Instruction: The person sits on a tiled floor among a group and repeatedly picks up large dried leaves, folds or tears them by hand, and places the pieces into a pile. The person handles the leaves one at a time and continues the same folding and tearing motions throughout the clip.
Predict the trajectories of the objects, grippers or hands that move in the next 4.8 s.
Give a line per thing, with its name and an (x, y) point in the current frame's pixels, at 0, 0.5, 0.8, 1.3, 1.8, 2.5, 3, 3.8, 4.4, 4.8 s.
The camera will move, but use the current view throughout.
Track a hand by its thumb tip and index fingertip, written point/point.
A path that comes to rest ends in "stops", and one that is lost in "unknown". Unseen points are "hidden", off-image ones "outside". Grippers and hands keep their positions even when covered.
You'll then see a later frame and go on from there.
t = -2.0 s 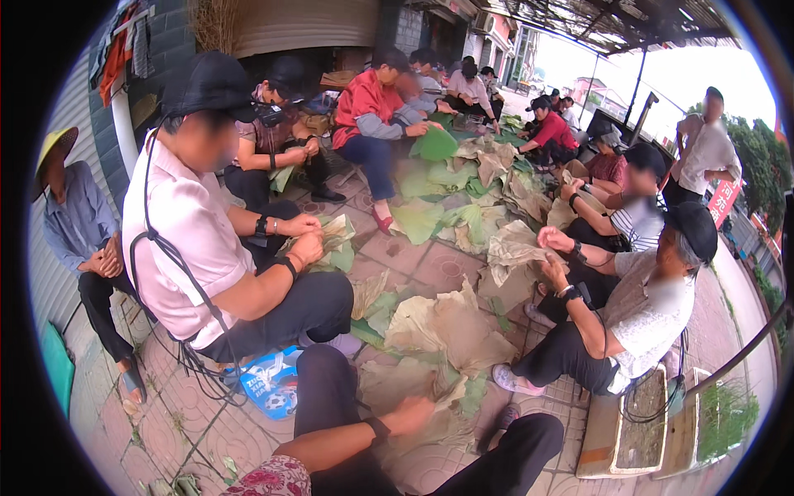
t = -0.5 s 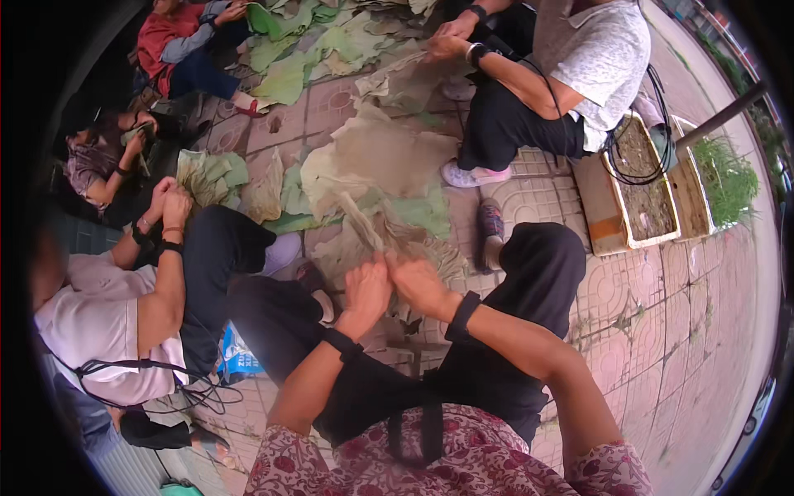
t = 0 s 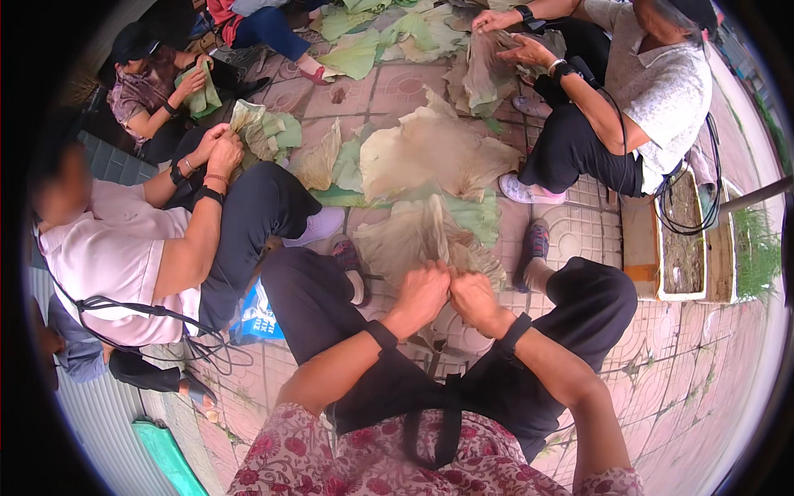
left hand: (440, 286)/(439, 277) (439, 286)/(436, 280) (438, 284)/(434, 279) (434, 280)/(430, 277) (434, 283)/(430, 282) (435, 278)/(430, 275) (429, 277)/(425, 266) (432, 274)/(427, 268) (428, 267)/(426, 249) (427, 267)/(426, 255)
right hand: (455, 292)/(451, 278) (451, 284)/(451, 276) (449, 285)/(448, 274) (447, 288)/(445, 278) (449, 287)/(448, 281) (446, 285)/(446, 277) (448, 284)/(446, 275) (442, 275)/(445, 260) stops

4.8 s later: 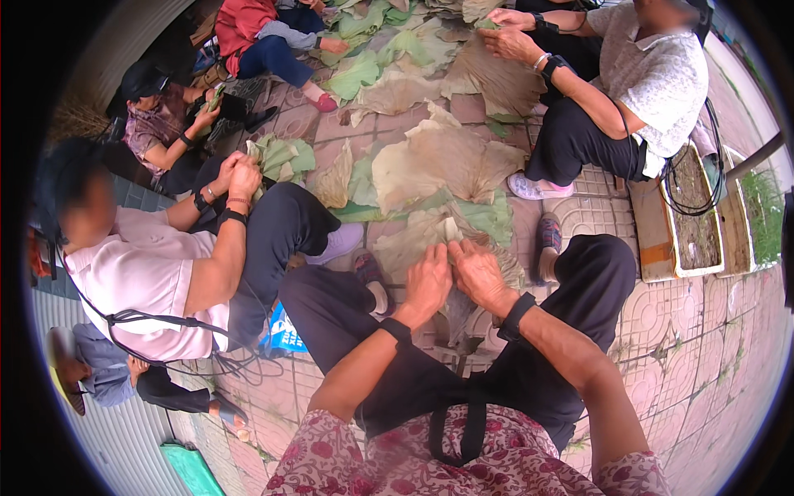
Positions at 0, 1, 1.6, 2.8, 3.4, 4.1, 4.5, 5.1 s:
left hand: (446, 266)/(443, 254) (443, 268)/(439, 263) (445, 268)/(444, 265) (449, 272)/(448, 267) (451, 276)/(448, 267) (450, 282)/(451, 273) (447, 277)/(449, 271) (447, 275)/(444, 267)
right hand: (460, 268)/(457, 255) (463, 268)/(460, 263) (462, 268)/(463, 266) (464, 273)/(464, 269) (462, 276)/(463, 269) (464, 279)/(466, 273) (462, 280)/(463, 277) (460, 273)/(462, 269)

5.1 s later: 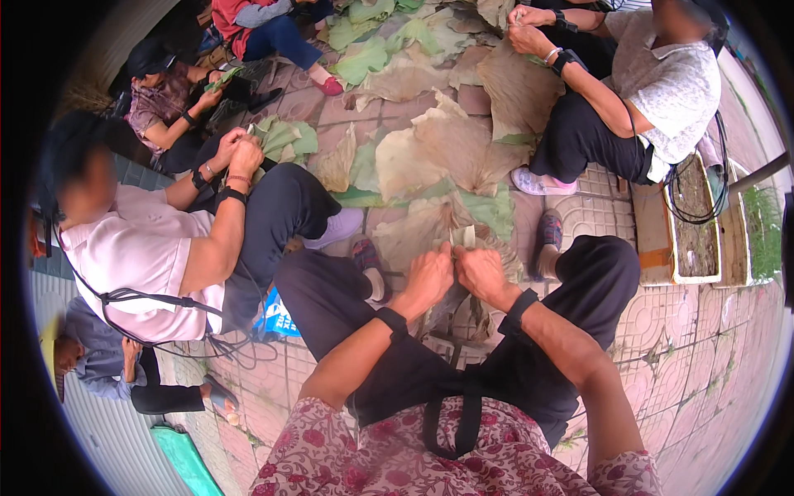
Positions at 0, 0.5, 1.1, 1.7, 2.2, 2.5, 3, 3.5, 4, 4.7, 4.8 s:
left hand: (447, 265)/(444, 257) (443, 264)/(443, 257) (448, 257)/(447, 252) (452, 242)/(446, 244) (448, 247)/(447, 242) (453, 254)/(451, 244) (452, 255)/(454, 249) (442, 247)/(440, 242) (441, 246)/(440, 239) (418, 268)/(415, 264) (427, 269)/(423, 266)
right hand: (460, 264)/(462, 259) (465, 266)/(463, 257) (466, 261)/(466, 260) (462, 247)/(463, 242) (466, 250)/(466, 247) (466, 253)/(467, 250) (471, 259)/(472, 257) (468, 260)/(468, 259) (466, 258)/(464, 244) (494, 228)/(494, 207) (489, 227)/(490, 205)

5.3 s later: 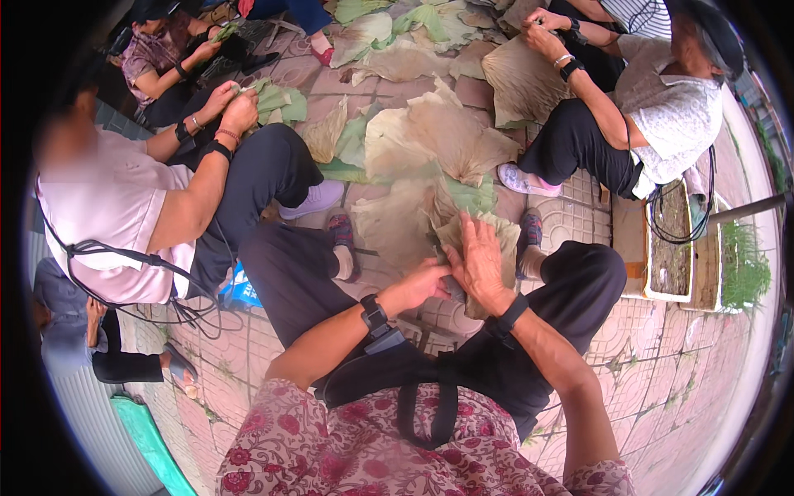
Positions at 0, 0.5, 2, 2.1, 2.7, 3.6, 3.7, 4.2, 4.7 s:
large dried tan lotus leaf: (469, 248) (460, 250) (468, 230) (469, 227) (435, 79) (430, 90) stops
dried lotus leaf with dark gray face: (397, 223) (397, 223) (397, 223) (397, 223) (397, 223) (422, 236) (421, 239) (416, 211) (435, 233)
left hand: (453, 261)/(457, 266) (461, 274)/(454, 270) (413, 237)/(417, 221) (412, 235)/(415, 220) (411, 256)/(416, 248) (410, 308)/(414, 302) (409, 306)/(414, 299) (436, 250)/(430, 223) (444, 222)/(446, 209)
right hand: (448, 253)/(465, 216) (479, 302)/(469, 252) (463, 204)/(457, 197) (467, 197)/(463, 190) (457, 116)/(449, 81) (473, 254)/(486, 240) (467, 258)/(477, 251) (467, 209)/(461, 210) (458, 192)/(455, 194)

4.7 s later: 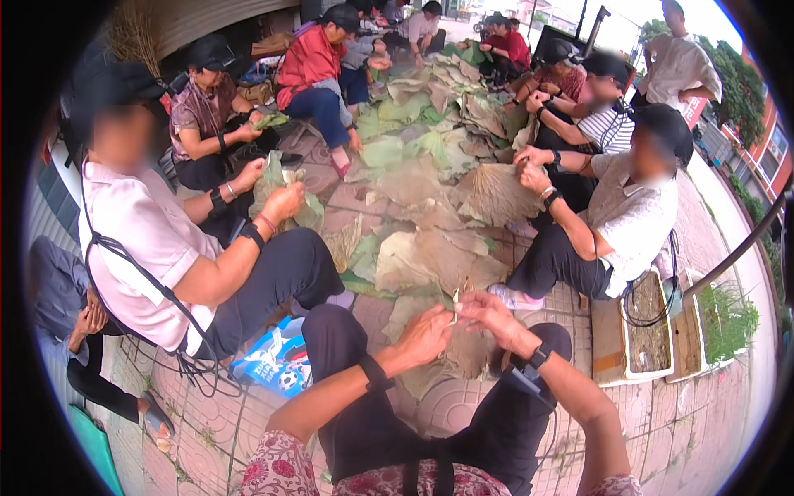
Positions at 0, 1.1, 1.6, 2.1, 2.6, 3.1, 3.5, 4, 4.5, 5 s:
dried lotus leaf with dark gray face: (444, 337) (449, 329) (449, 334) (439, 328) (447, 324) (461, 324) (448, 307) (429, 317) (445, 306) (422, 312)
left hand: (451, 330)/(452, 320) (456, 317)/(448, 322) (446, 331)/(437, 321) (401, 292)/(398, 298) (404, 293)/(396, 289) (442, 334)/(419, 328) (466, 354)/(447, 339) (457, 347)/(454, 350) (431, 320)/(437, 328) (420, 312)/(414, 322)
right hand: (464, 306)/(460, 307) (474, 316)/(477, 301) (468, 315)/(466, 306) (477, 322)/(475, 313) (491, 292)/(494, 285) (492, 290)/(496, 294) (470, 294)/(475, 297) (443, 307)/(444, 306) (461, 297)/(465, 300) (446, 334)/(445, 331)

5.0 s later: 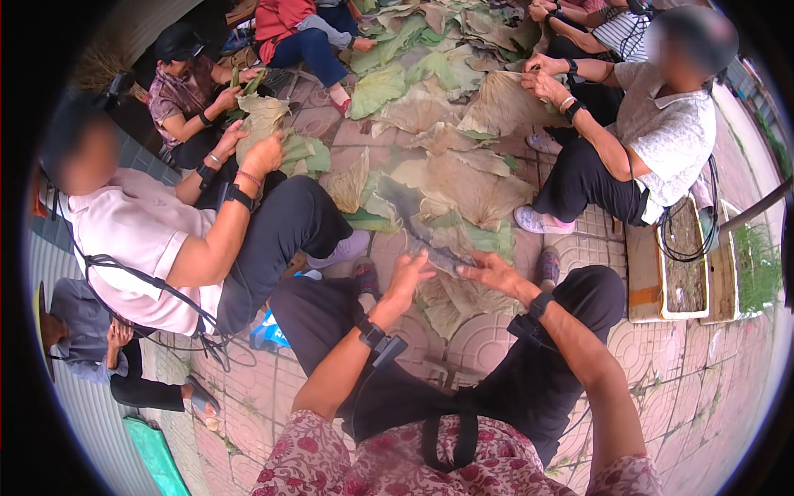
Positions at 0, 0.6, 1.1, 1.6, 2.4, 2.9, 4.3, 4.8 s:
dried lotus leaf with dark gray face: (434, 248) (477, 239) (477, 253) (483, 267) (470, 273) (470, 273) (474, 291) (469, 277)
left hand: (430, 248)/(427, 259) (412, 288)/(399, 285) (394, 253)/(386, 251) (444, 280)/(434, 271) (464, 262)/(460, 242) (463, 263)/(458, 260) (453, 274)/(457, 270) (458, 282)/(455, 274)
right hand: (463, 270)/(464, 266) (535, 225)/(537, 228) (554, 245)/(559, 250) (537, 258)/(548, 230) (480, 266)/(483, 259) (480, 266)/(476, 257) (477, 268)/(474, 262) (471, 280)/(470, 270)

